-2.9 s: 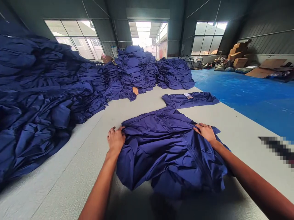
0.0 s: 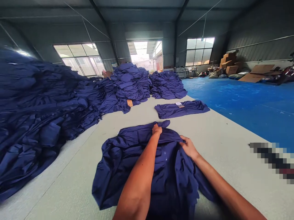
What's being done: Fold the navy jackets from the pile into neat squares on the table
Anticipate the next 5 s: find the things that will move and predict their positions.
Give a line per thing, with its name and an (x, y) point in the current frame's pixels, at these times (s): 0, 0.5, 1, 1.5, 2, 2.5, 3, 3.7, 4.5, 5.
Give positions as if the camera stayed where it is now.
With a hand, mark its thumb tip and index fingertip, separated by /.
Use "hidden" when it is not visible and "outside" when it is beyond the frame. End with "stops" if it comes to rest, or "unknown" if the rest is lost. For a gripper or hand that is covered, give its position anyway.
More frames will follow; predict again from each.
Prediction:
navy jacket: (154, 168) (182, 115) (138, 178) (145, 174) (146, 173) (144, 178) (141, 181) (142, 169) (145, 169) (142, 190)
right hand: (179, 142)/(173, 139) (191, 60)/(174, 73) (137, 141)/(135, 135) (164, 148)/(165, 139) (165, 149)/(166, 141) (176, 141)/(175, 137) unknown

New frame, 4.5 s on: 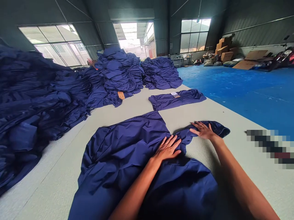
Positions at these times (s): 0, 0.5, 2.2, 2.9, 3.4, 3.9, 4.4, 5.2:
navy jacket: (140, 165) (137, 190) (126, 187) (126, 188) (131, 195) (141, 182) (133, 179) (135, 182)
left hand: (180, 152)/(182, 141) (145, 177)/(150, 159) outside (94, 217)/(104, 207) outside/(98, 213) (103, 144)/(99, 139) (75, 146)/(75, 137) (93, 140)/(94, 139)
right hand: (190, 129)/(191, 124) (176, 130)/(173, 125) (182, 205)/(163, 180) (158, 162)/(158, 152) (175, 169)/(173, 157) (150, 124)/(151, 120) (151, 118)/(154, 115) (149, 120)/(151, 120)

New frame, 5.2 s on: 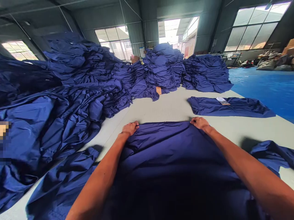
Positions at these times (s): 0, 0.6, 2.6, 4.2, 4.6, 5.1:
navy jacket: (170, 180) (170, 179) (162, 166) (172, 187) (172, 184) (170, 177)
right hand: (191, 122)/(192, 123) (191, 124)/(191, 122) (188, 142)/(189, 134) outside (221, 174)/(213, 155) (232, 160)/(220, 146)

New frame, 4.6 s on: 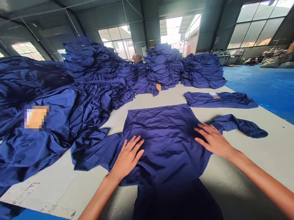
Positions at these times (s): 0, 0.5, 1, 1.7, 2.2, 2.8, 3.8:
navy jacket: (162, 147) (161, 145) (156, 146) (155, 142) (157, 139) stops
left hand: (142, 153)/(144, 143) (145, 151)/(142, 142) (223, 129)/(220, 126) (218, 128)/(219, 128) (213, 122)/(216, 121) (223, 124)/(221, 122) (221, 137)/(221, 131)
right hand: (196, 140)/(194, 131) (205, 132)/(201, 125) (245, 128)/(248, 124) (271, 116)/(270, 119) (263, 118)/(262, 119) (259, 128)/(265, 127) (245, 118)/(247, 120)

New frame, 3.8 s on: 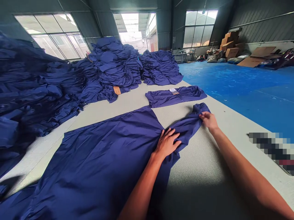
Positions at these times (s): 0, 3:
navy jacket: (105, 170) (111, 163)
right hand: (198, 114)/(200, 116) (216, 107)/(214, 104)

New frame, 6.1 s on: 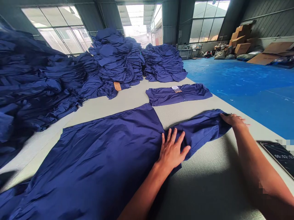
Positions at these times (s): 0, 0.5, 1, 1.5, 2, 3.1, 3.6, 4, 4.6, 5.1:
navy jacket: (102, 166) (105, 169) (72, 213) outside (88, 196) (101, 176) (101, 169) (98, 176) (98, 178) (90, 192)
left hand: (189, 148)/(184, 134) (192, 154)/(187, 138) (155, 118)/(174, 120) (76, 144)/(85, 125) (37, 183)/(48, 166) (159, 129)/(154, 135) (163, 128)/(161, 129) (162, 144)/(167, 137) (168, 151)/(171, 140) (116, 171)/(123, 153)
right hand: (219, 113)/(233, 113) (229, 108)/(236, 109) (200, 99)/(211, 101) (140, 172)/(135, 151) (171, 166)/(160, 158) (176, 162)/(175, 160) (183, 163)/(181, 155) (174, 168)/(173, 172) (175, 167)/(176, 159) (166, 164)/(165, 159)

